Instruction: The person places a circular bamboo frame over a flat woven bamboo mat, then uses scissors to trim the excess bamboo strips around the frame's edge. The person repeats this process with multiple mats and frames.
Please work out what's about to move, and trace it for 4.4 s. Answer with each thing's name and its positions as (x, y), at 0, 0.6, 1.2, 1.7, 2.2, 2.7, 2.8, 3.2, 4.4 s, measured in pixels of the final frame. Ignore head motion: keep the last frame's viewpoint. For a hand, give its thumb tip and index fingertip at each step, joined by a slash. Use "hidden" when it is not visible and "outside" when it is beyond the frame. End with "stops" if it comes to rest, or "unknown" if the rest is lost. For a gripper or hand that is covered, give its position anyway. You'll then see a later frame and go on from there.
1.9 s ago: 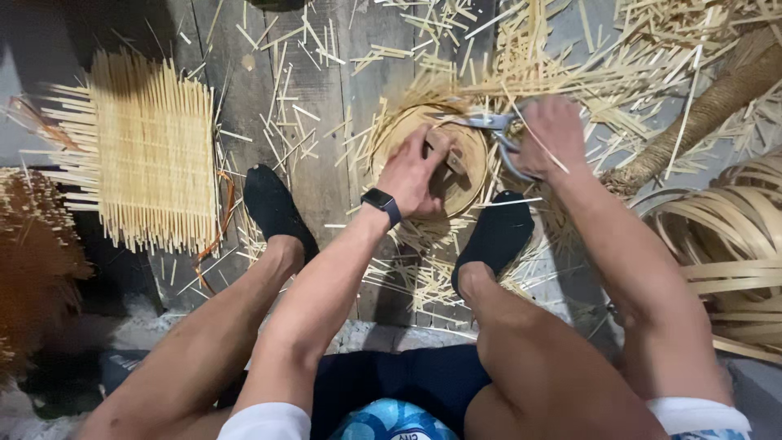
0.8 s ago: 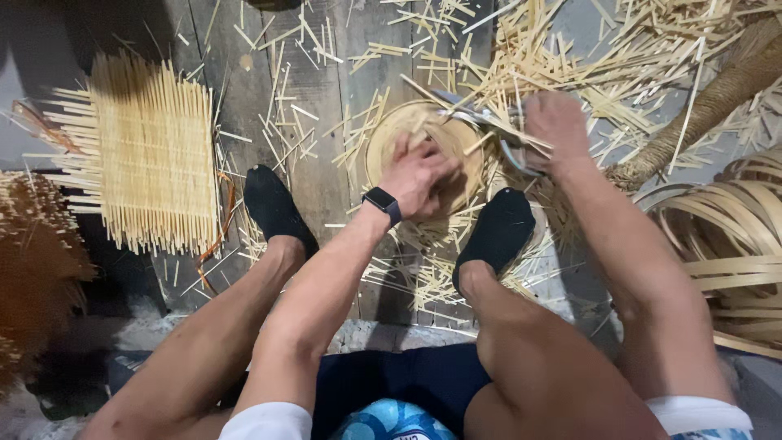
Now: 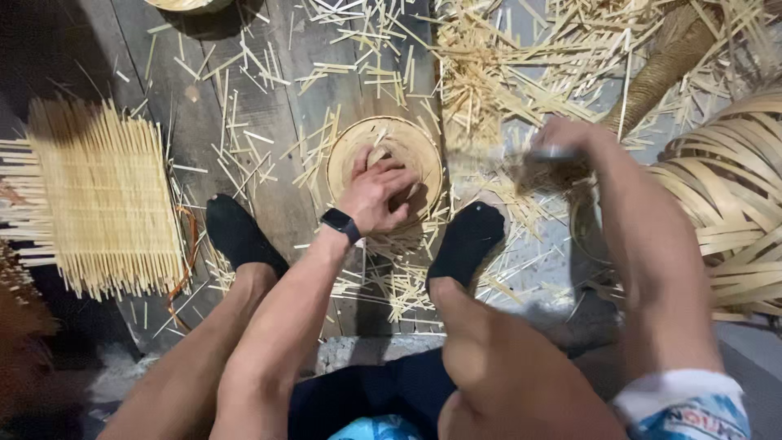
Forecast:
metal scissors: (545, 154) (528, 81) stops
round wooden mold with handle: (385, 171) (398, 175) (398, 175) (402, 177) (392, 143) (408, 151) (409, 150) (463, 160) (520, 171)
round woven bamboo tray: (385, 172) (398, 176) (400, 174) (402, 177) (392, 143) (392, 143) (394, 142) (365, 152) outside
left hand: (404, 204)/(416, 172) (388, 135)/(383, 119) (341, 133)/(337, 132) (355, 173)/(346, 168) (374, 189)/(379, 192) (368, 176)/(361, 146) (362, 161)/(365, 141) (303, 121)/(314, 137) (186, 16)/outside
right hand: (537, 156)/(538, 159) (484, 136)/(502, 129) (450, 172)/(454, 171) (453, 173)/(452, 173) (436, 169)/(435, 180) (409, 176)/(434, 143) (412, 174)/(436, 144) (511, 174)/(481, 135) (559, 187)/(557, 162)

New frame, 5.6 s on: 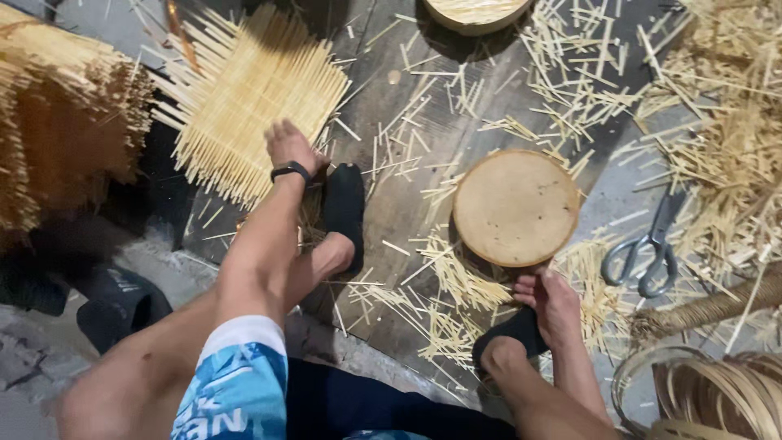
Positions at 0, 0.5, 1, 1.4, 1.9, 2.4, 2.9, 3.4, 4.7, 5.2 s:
woven bamboo mat: (259, 108) (247, 79) (519, 213) (535, 224) (545, 208) (524, 198) (528, 197) (520, 203) (569, 215) (569, 215)
circular bamboo frame: hidden hidden hidden hidden hidden hidden outside outside (655, 264) (553, 205)
left hand: (324, 149)/(291, 120) (253, 114)/(253, 103) (469, 269)/(502, 258) (503, 252)/(515, 208) (509, 240)/(545, 223) (486, 263)/(531, 224) (485, 260)/(530, 222) (480, 263)/(525, 223) (606, 146)/(581, 177) (500, 167)/(498, 157)
right hand: (548, 270)/(533, 270) (548, 271)/(535, 270) (598, 257)/(587, 243) (593, 260)/(597, 244) (629, 260)/(620, 258) outside outside outside outside/(778, 297) (626, 228)/(629, 225)

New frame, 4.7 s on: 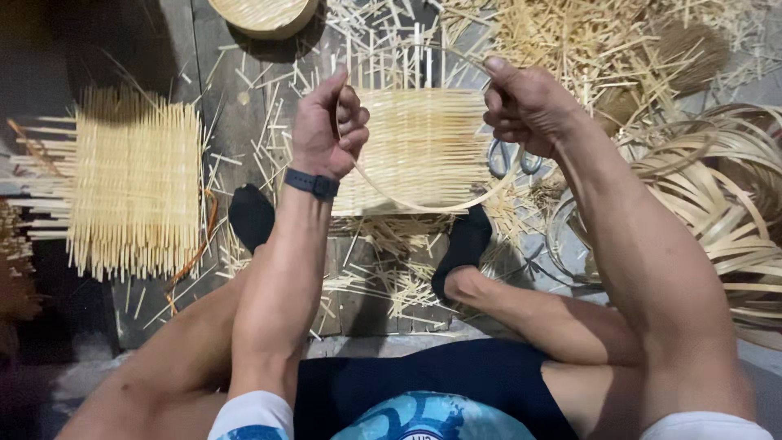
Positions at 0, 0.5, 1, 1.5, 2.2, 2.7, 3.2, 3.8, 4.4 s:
woven bamboo mat: (409, 149) (409, 149) (409, 149) (409, 149) (409, 149) (390, 129) (380, 134) (386, 137) (399, 137)
circular bamboo frame: (425, 128) (380, 144) (377, 145) (382, 148) (383, 154) (390, 139) (382, 147) (386, 148) (397, 145)
left hand: (340, 66)/(340, 96) (324, 137)/(319, 131) (325, 149)/(320, 141) (333, 156)/(328, 146) (333, 157)/(327, 149) (371, 91)/(371, 88) (368, 93)/(366, 103) (375, 93)/(363, 96) (391, 181)/(408, 163)
right hand: (491, 52)/(500, 104) (435, 130)/(437, 127) (428, 136)/(430, 133) (433, 139)/(436, 136) (433, 144)/(436, 138) (362, 204)/(361, 156) (384, 95)/(383, 96) (406, 100)/(403, 114) (542, 140)/(548, 146)

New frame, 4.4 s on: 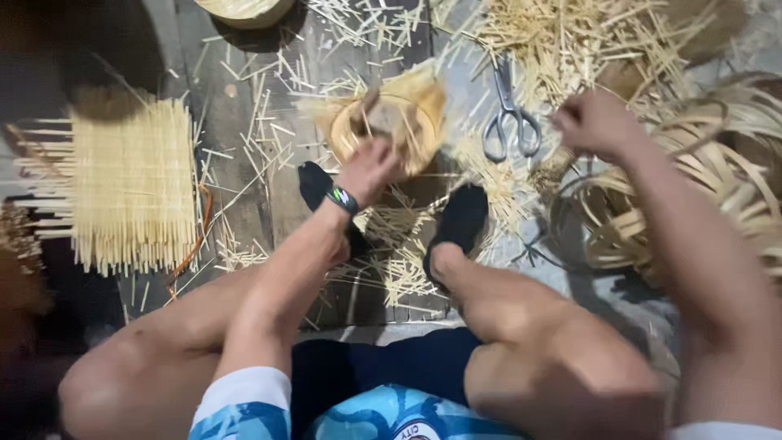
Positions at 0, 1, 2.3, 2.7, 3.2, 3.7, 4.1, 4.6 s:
metal scissors: (508, 110) (490, 110) (445, 135) (438, 129) (426, 125) (433, 129) (426, 122) (423, 124)
round wooden mold with handle: (389, 128) (364, 141) (378, 147) (381, 147) (373, 147) (371, 149) (376, 151) (375, 153)
woven bamboo mat: (386, 126) (363, 147) (375, 153) (376, 154) (368, 154) (366, 153) (372, 156) (372, 157)
circular bamboo frame: (389, 132) (362, 142) (376, 149) (378, 149) (371, 150) (368, 149) (374, 151) (373, 153)
left hand: (384, 171)/(400, 152) (379, 179)/(378, 110) (375, 179)/(383, 116) (366, 174)/(389, 120) (401, 166)/(367, 131) (386, 187)/(380, 138) (389, 183)/(357, 122) (380, 189)/(369, 121)
right hand: (553, 119)/(561, 125) (475, 131)/(477, 145) (456, 146)/(469, 142) (452, 144)/(467, 126) (448, 140)/(461, 122) (452, 137)/(463, 129) (447, 135)/(460, 118) (453, 130)/(458, 122)

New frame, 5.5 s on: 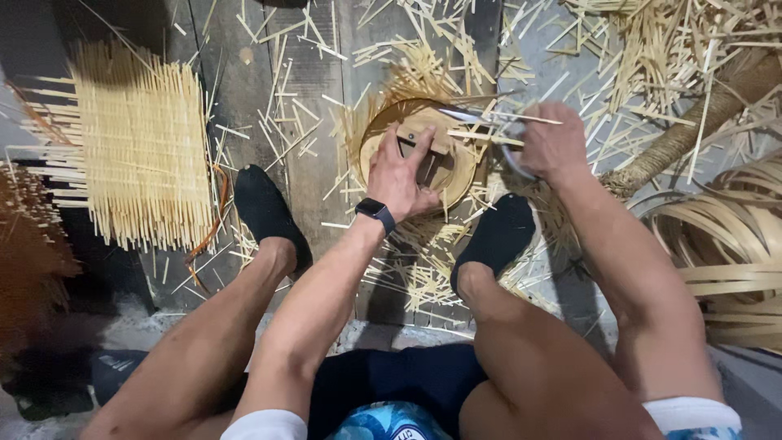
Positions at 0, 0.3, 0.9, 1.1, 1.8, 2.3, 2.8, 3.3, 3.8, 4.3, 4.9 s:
metal scissors: (499, 125) (499, 126) (492, 123) (494, 122) (490, 123) (489, 119) (494, 122) (503, 129) (618, 206) (625, 104) (605, 112)
round wooden mold with handle: (420, 159) (418, 158) (411, 154) (413, 153) (426, 154) (425, 156) (424, 157) (428, 158) (434, 136) (435, 158) (445, 160)
woven bamboo mat: (420, 156) (418, 156) (412, 153) (413, 153) (425, 154) (424, 156) (423, 157) (426, 159) (430, 138) (431, 159) (429, 161)
circular bamboo frame: (420, 156) (418, 156) (412, 153) (413, 153) (425, 154) (424, 156) (423, 157) (426, 159) (430, 138) (431, 159) (429, 161)
left hand: (432, 194)/(431, 123) (422, 198)/(435, 126) (450, 166)/(422, 129) (438, 182)/(431, 133) (434, 194)/(416, 112) (426, 204)/(440, 121) (440, 204)/(446, 133) (424, 215)/(457, 149) (463, 167)/(423, 103) (451, 179)/(410, 129) (406, 118)/(383, 81)
right hand: (516, 140)/(526, 122) (516, 137)/(527, 126) (516, 142)/(531, 115) (517, 133)/(531, 125) (513, 140)/(537, 117) (512, 144)/(531, 115) (523, 138)/(537, 127) (522, 142)/(537, 126) (614, 223)/(622, 220) (606, 125)/(626, 140) (572, 68)/(570, 61)

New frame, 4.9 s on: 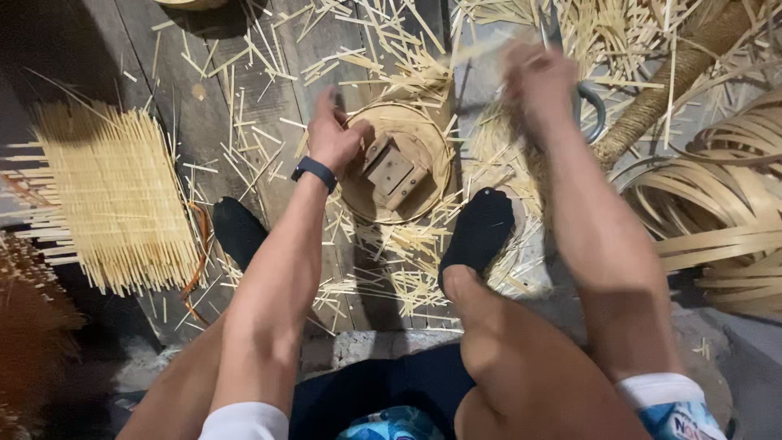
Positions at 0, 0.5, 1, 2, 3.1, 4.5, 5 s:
round wooden mold with handle: (393, 164) (393, 164) (401, 165) (407, 168) (382, 175) (418, 159) (438, 196)
woven bamboo mat: (393, 164) (406, 169) (401, 165) (408, 167) (384, 173) (300, 152) (375, 153)
circular bamboo frame: (393, 164) (406, 169) (401, 165) (408, 167) (384, 173) (300, 152) (375, 153)
left hand: (361, 126)/(332, 94) (399, 108)/(394, 98) (351, 151)/(340, 147) (357, 167)/(347, 165) (357, 207)/(359, 202) (192, 152)/(234, 153) (294, 129)/(304, 129)
right hand: (513, 49)/(512, 40) (451, 140)/(456, 141) (461, 168)/(466, 171) (462, 171)/(464, 169) (422, 196)/(468, 122) (476, 163)/(450, 147) (469, 150)/(459, 145)

